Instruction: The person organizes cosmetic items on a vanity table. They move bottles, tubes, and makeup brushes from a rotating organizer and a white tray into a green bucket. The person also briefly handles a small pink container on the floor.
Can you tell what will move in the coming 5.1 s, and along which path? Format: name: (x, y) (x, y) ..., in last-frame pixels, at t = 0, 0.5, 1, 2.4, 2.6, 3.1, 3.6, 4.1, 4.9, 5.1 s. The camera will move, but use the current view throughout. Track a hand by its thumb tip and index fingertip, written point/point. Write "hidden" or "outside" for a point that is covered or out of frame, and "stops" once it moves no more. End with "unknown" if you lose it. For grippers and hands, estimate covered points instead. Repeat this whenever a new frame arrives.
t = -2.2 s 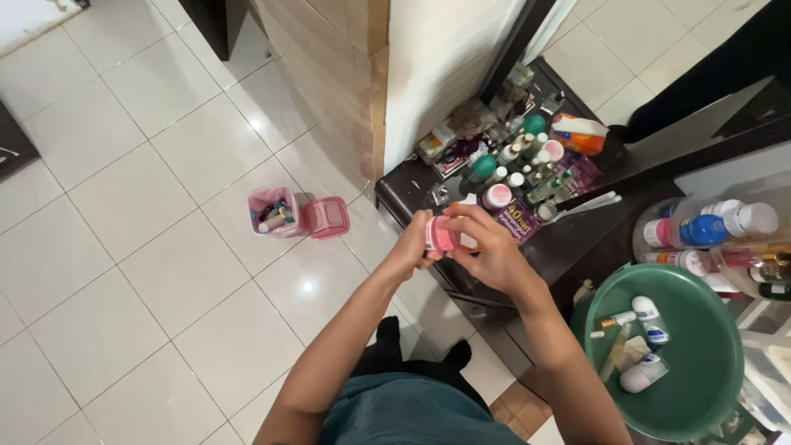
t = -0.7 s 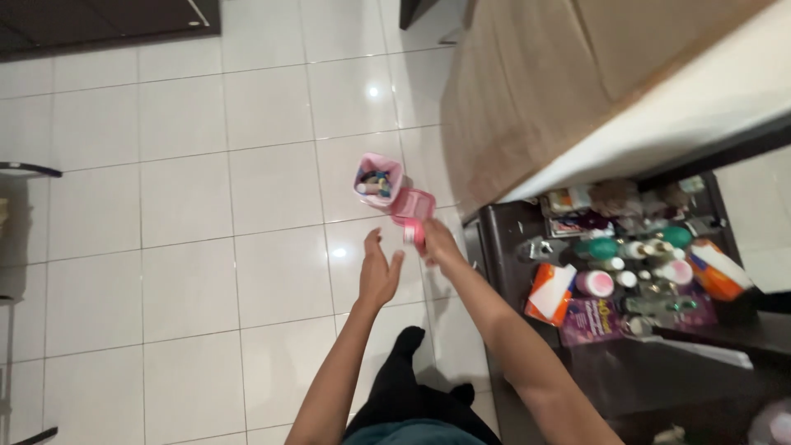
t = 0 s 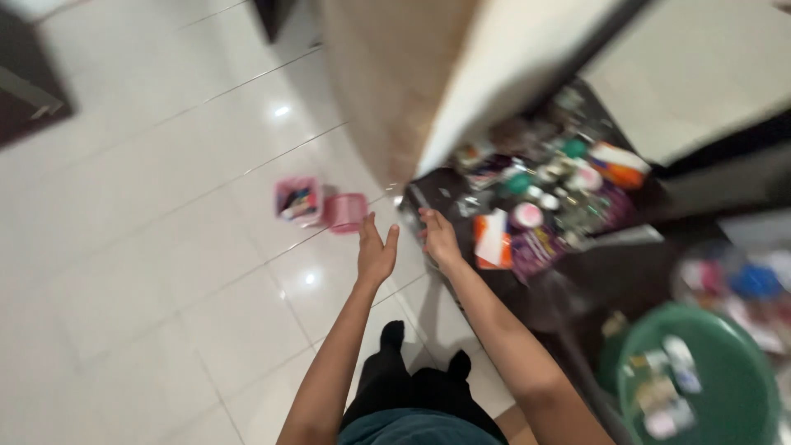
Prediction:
white roll-on deodorant: (681, 365) (681, 365) hidden outside outside outside outside outside stops
roll-on deodorant with pale pink cap: (669, 419) (669, 419) (669, 419) (669, 419) (669, 419) (669, 419) (644, 392) outside outside outside
small vial with gold cap: (646, 360) (646, 360) (646, 360) (646, 360) (646, 360) (646, 360) (646, 360) (628, 349) (606, 335) (607, 330)
long thin yellowish perfume vial: (659, 400) (659, 400) (659, 400) (659, 400) (659, 400) (659, 400) (659, 400) (659, 400) (659, 400) (616, 391)
left hand: (396, 226)/(370, 212) (729, 351)/(735, 302) outside outside outside (689, 378)/(687, 370) (629, 405)/(627, 371) outside (595, 332)/(596, 318) (594, 326)/(593, 317)
right hand: (430, 209)/(420, 209) outside outside outside outside outside outside outside (638, 363)/(639, 360) (597, 356)/(609, 349)

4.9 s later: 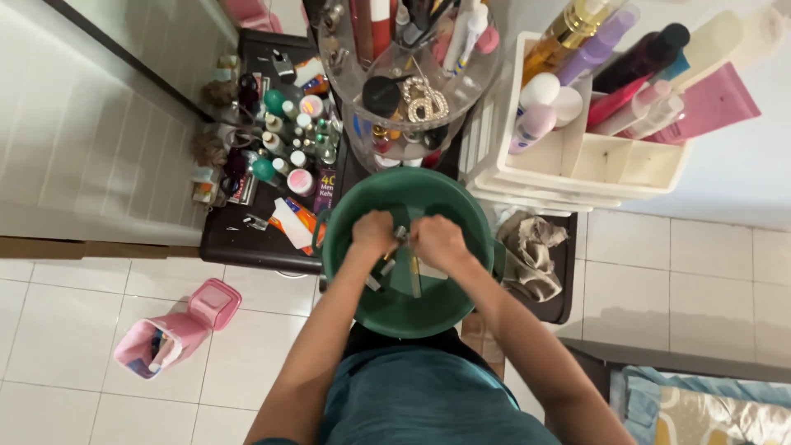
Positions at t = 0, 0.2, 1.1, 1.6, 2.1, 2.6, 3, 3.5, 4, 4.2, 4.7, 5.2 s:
small vial with gold cap: (397, 237) (399, 230) (513, 151) (516, 153) (532, 159) (514, 186) (501, 177) (712, 29) (642, 12) (642, 12) (610, 61) (610, 61)
long thin yellowish perfume vial: (415, 274) (416, 277) (696, 10) (722, 4) (636, 121) (595, 135) (601, 199) (774, 37) outside outside (746, 13) outside
left hand: (394, 240)/(388, 229) (394, 235)/(390, 229) (508, 148)/(512, 142) (515, 167)/(522, 140) (524, 178)/(529, 142) (501, 167)/(515, 133) (489, 156)/(507, 139) (476, 142)/(458, 184) (490, 159)/(502, 147) stops
right hand: (411, 242)/(413, 237) (406, 257)/(412, 241) (676, 14)/outside (711, 3)/outside (581, 135)/(569, 126) (517, 144)/(516, 150) (505, 133)/(498, 155) (729, 11)/outside (637, 24)/(652, 5) (641, 34)/(652, 20) outside outside

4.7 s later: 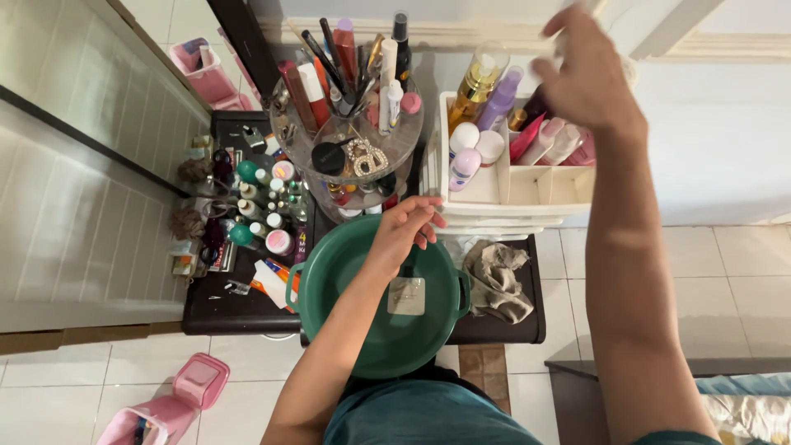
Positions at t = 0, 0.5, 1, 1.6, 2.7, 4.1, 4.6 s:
long thin yellowish perfume vial: (582, 88) (536, 75) (522, 96) hidden (530, 87) stops
beige sachet with black cap: (407, 295) (407, 295) (407, 295) (400, 308) (603, 172) (531, 132) (528, 133)
left hand: (429, 209)/(441, 203) (432, 207)/(443, 203) (417, 203)/(429, 198) (374, 286)/(375, 276) (445, 271)/(449, 238) (430, 250)/(436, 229) (433, 253)/(439, 235)
right hand: (541, 64)/(548, 48) (548, 31)/(552, 25) (529, 93)/(540, 79) (395, 285)/(393, 277) (588, 172)/(596, 157) (560, 104)/(548, 105) (556, 98)/(549, 98)

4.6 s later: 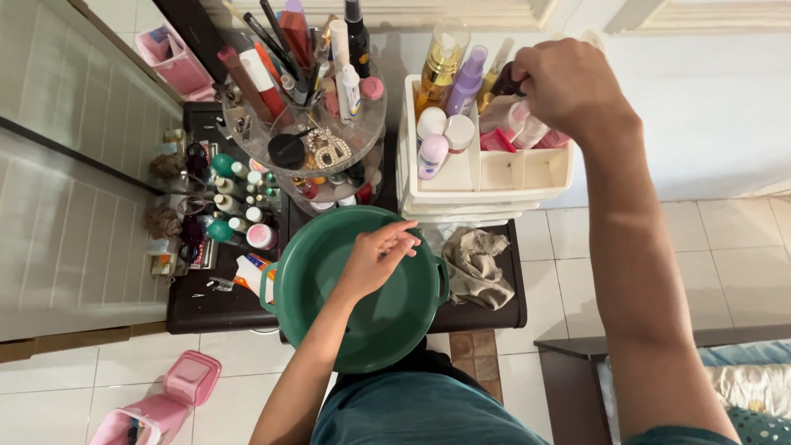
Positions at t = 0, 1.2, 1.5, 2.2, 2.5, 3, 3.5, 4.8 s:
beige sachet with black cap: (498, 112) (562, 74) (589, 58) (539, 128) (539, 140) (527, 148) (480, 148) (480, 148)
hot pink cosmetic tube: (496, 140) (500, 126) (495, 107) (495, 113) stops
tiny white sample tube: (343, 307) (343, 307) (343, 307) (343, 307) (343, 307) (343, 307) (343, 307) (357, 256)
left hand: (409, 242)/(415, 223) (500, 136)/(503, 113) (496, 109)/(488, 99) (483, 139)/(482, 126) (499, 144)/(504, 140) (442, 151)/(441, 134) (334, 248)/(336, 246) (340, 316)/(348, 312)
right hand: (527, 74)/(520, 74) (536, 78)/(530, 80) (620, 32)/(612, 23) (547, 127)/(554, 133) (551, 149)/(556, 152) (529, 138)/(532, 136) (434, 181)/(433, 179) (372, 259)/(367, 244)

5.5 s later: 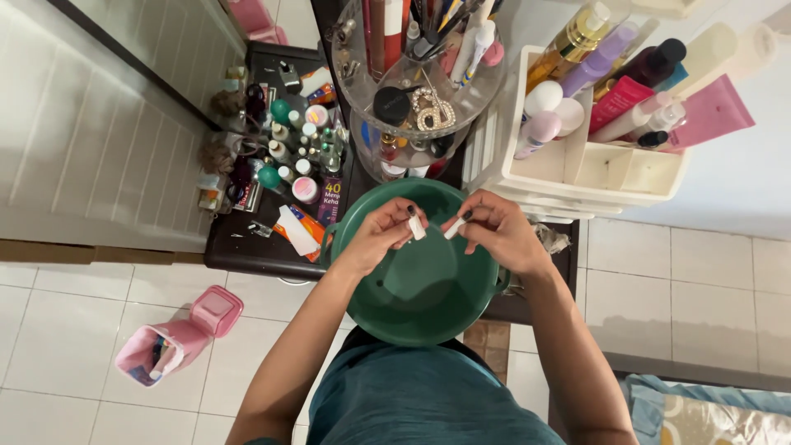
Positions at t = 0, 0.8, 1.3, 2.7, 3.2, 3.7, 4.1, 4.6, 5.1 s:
tiny white sample tube: (455, 227) (274, 315) (205, 349) hidden hidden hidden hidden hidden hidden
small white vial with dark cap: (417, 226) (265, 338) (199, 355) hidden hidden hidden hidden hidden hidden
tiny metal studs: hidden hidden hidden hidden hidden (461, 217) (349, 258) (263, 331) hidden
left hand: (412, 222)/(415, 215) (284, 299)/(281, 291) (216, 374)/(228, 358) (440, 243)/(443, 236) (442, 257)/(444, 256) (439, 241)/(434, 240) (312, 268)/(316, 265) (235, 368)/(248, 351) (187, 411)/(203, 394)
right hand: (464, 229)/(461, 218) (282, 314)/(275, 304) (211, 343)/(207, 340) (458, 230)/(463, 207) (457, 225)/(454, 219) (459, 207)/(460, 203) (343, 243)/(332, 248) (239, 320)/(231, 333) (215, 313)/(222, 318)

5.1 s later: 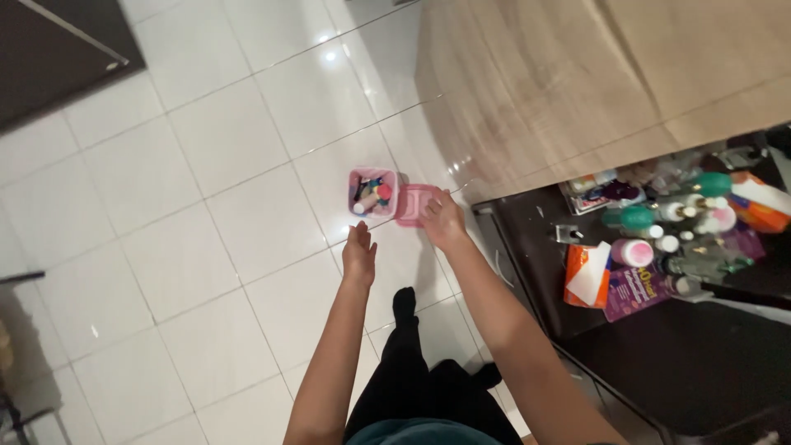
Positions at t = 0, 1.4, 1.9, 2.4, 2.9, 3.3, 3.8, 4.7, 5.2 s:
left hand: (349, 226)/(361, 221) (314, 221)/(326, 221) (315, 223)/(314, 212) (325, 233)/(327, 215) (325, 228)/(327, 212) (321, 231)/(323, 215) (318, 230)/(321, 213) (336, 240)/(333, 243) (481, 310)/(442, 315)
right hand: (443, 188)/(433, 188) (364, 218)/(362, 218) (352, 202)/(350, 201) (367, 207)/(371, 208) (371, 209)/(377, 210) (365, 204)/(365, 205) (366, 214)/(370, 211) (374, 241)/(371, 244) (534, 330)/(531, 331)

